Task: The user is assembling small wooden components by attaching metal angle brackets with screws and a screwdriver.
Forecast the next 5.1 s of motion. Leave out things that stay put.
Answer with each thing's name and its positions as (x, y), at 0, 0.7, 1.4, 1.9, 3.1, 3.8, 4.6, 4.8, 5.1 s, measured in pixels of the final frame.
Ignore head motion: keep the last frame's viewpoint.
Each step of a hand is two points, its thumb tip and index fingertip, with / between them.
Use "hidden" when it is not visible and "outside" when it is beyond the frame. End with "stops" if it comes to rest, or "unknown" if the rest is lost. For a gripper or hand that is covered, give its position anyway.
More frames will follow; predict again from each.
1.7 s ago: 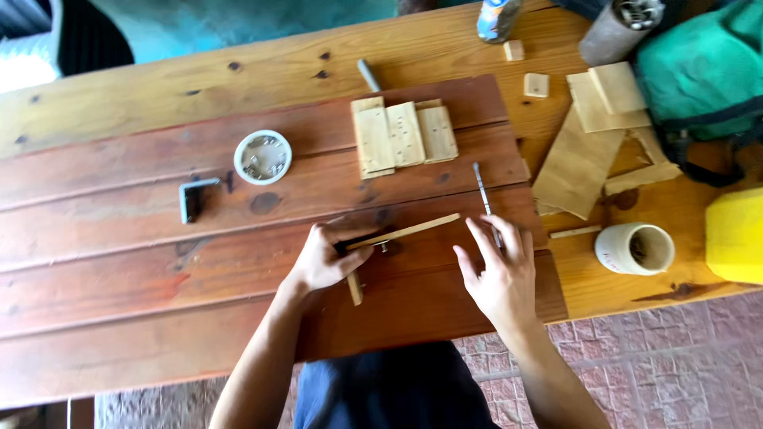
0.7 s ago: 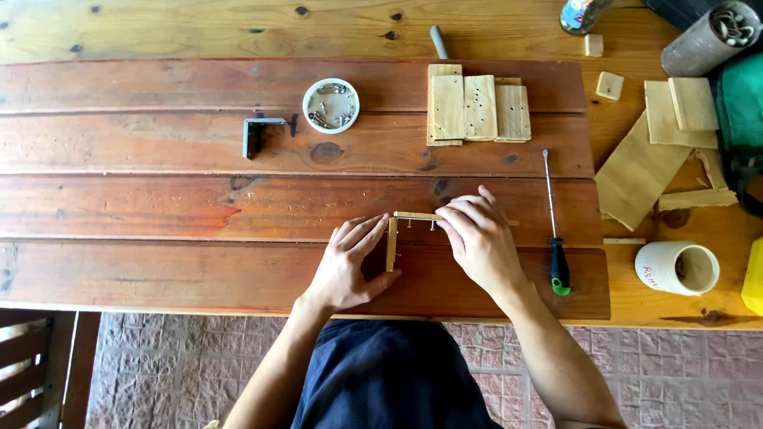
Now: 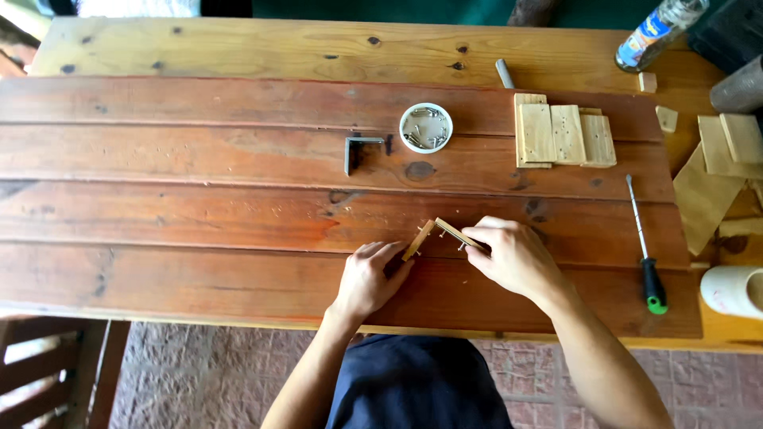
L-shaped wooden assembly: (436, 226) (291, 207) (202, 194) (207, 133) (212, 122) (199, 123) stops
left hand: (409, 263)/(408, 242) (276, 248)/(272, 232) (191, 231)/(171, 199) (205, 148)/(207, 140) (170, 172)/(161, 162) (197, 203)/(182, 173) (191, 199)/(184, 171) (195, 201)/(188, 173) (197, 203)/(185, 171)
right hand: (466, 245)/(461, 242) (333, 218)/(323, 206) (256, 191)/(242, 186) (176, 168)/(152, 157) (265, 126)/(262, 121) (252, 114)/(245, 100) stops

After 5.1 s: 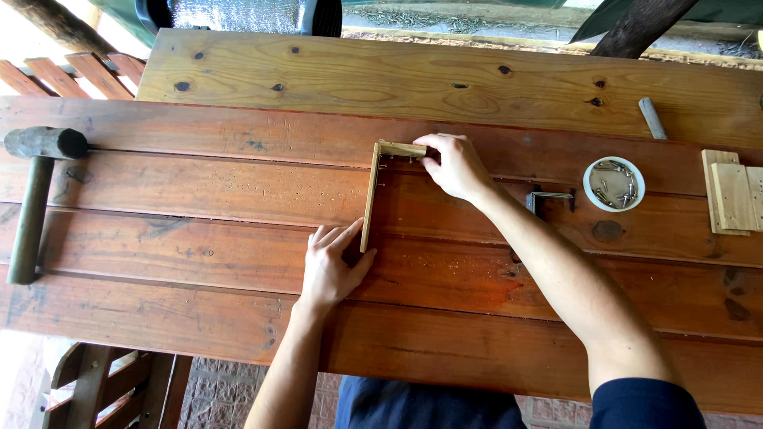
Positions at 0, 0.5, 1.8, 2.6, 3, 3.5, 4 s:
left hand: (371, 252)/(362, 219) (369, 264)/(346, 222) (549, 375)/(521, 327) (577, 361)/(566, 326) (658, 344)/(642, 308) (664, 338)/(643, 304) (661, 335)/(642, 302)
right hand: (424, 159)/(415, 141) (437, 166)/(433, 146) (638, 384)/(647, 368) (656, 370)/(659, 355) (683, 379)/(677, 361) (694, 381)/(680, 364) (691, 362)/(675, 343)

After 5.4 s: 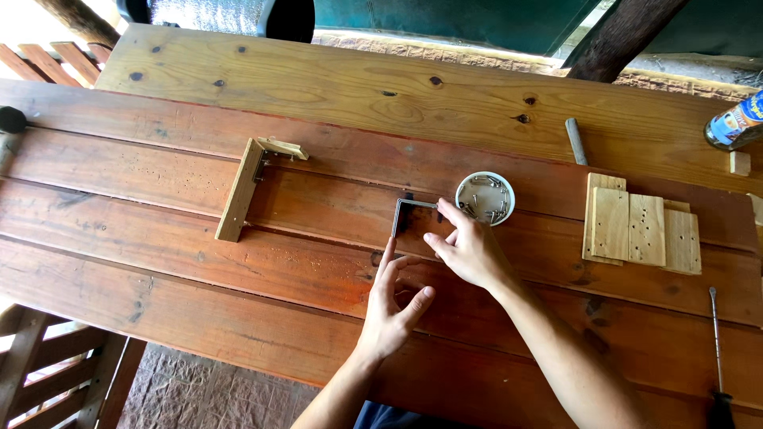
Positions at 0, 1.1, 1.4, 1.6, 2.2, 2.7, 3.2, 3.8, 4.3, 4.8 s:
metal angle bracket: (403, 203) (545, 295) (553, 287) (551, 287) (553, 286) (546, 295) (556, 277) stops
left hand: (432, 291)/(425, 261) (526, 382)/(524, 371) (558, 371)/(548, 349) (570, 371)/(546, 347) (564, 373)/(539, 372) (553, 376)/(542, 367) (565, 372)/(552, 341) (544, 356)/(536, 326) (568, 217)/(574, 214) (578, 197)/(593, 187)
right hand: (429, 238)/(438, 202) (573, 334)/(573, 332) (587, 330)/(579, 325) (582, 339)/(580, 330) (585, 341)/(593, 316) (587, 324)/(584, 315) (591, 317)/(578, 309) (606, 337)/(602, 321) (645, 307)/(648, 289) (604, 257)/(608, 246)

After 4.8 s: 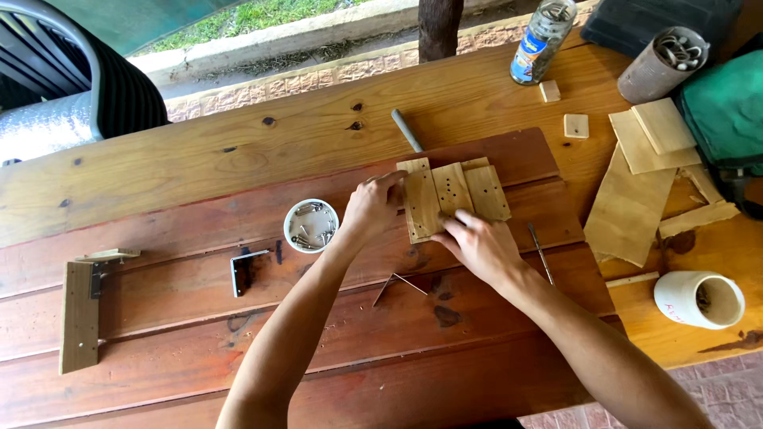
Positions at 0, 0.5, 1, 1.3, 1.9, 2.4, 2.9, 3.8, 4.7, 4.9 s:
metal angle bracket: (393, 275) (393, 275) (393, 275) (393, 275) (393, 275) (393, 275) (390, 279) (380, 325) stops
small drilled wooden plank: (422, 203) (414, 230) (411, 338) (406, 347) (408, 332) (404, 337) stops
left hand: (393, 191)/(406, 176) (392, 218)/(392, 179) (394, 341)/(401, 314) (385, 345)/(390, 326) (380, 356)/(373, 326) (368, 327)/(360, 315) (373, 308)/(369, 302) (376, 340)/(370, 327) stops
right hand: (435, 236)/(438, 223) (409, 275)/(424, 248) (434, 329)/(445, 287) (439, 327)/(435, 304) (442, 324)/(443, 300) (439, 309)/(437, 293) (420, 289)/(415, 286) (415, 323)/(406, 313) stops

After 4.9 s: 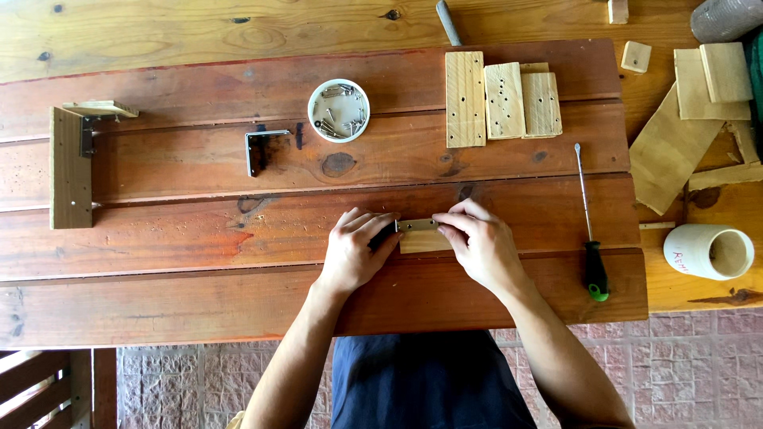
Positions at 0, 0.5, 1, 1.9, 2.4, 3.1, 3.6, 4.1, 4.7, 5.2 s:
right hand: (440, 227)/(434, 220) (442, 228)/(436, 221) (442, 228)/(435, 219) (445, 228)/(436, 217) (440, 227)/(435, 214) (357, 126)/(352, 119) (361, 101)/(361, 100) (434, 199)/(426, 193) (417, 228)/(411, 226) (415, 231)/(409, 232)

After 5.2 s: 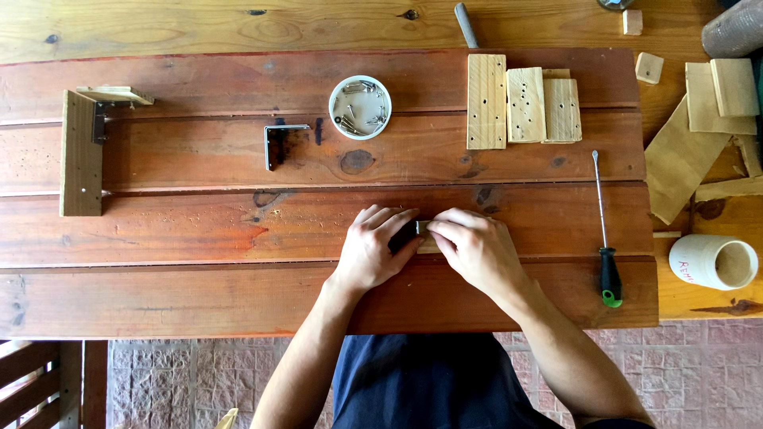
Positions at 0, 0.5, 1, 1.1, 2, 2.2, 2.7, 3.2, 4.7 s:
metal angle bracket: (417, 228) (419, 227) (418, 226) (420, 226) (433, 211) (432, 209) (411, 206) (413, 200) (395, 197)
small drilled wooden plank: (429, 244) (429, 244) (429, 244) (446, 240) (465, 227) (461, 224) (465, 212) (476, 204) (432, 184)
screwdriver with black and green handle: (606, 248) (606, 248) (606, 248) (606, 248) (606, 248) (606, 248) (606, 248) (602, 249) (486, 287)
small metal screw: hidden hidden hidden hidden (437, 211) (439, 211) hidden hidden (401, 200)
left hand: (421, 240)/(418, 213) (419, 237)/(418, 210) (421, 238)/(420, 211) (419, 238)/(419, 210) (438, 221)/(437, 194) (436, 213)/(437, 198) (409, 217)/(407, 200) (416, 204)/(416, 188) (395, 202)/(394, 185)
right hand: (434, 231)/(428, 232) (429, 231)/(429, 227) (429, 235)/(426, 218) (438, 251)/(435, 222) (450, 236)/(461, 218) (451, 231)/(461, 214) (523, 249)/(534, 238) (599, 260)/(635, 252) (494, 295)/(493, 290)

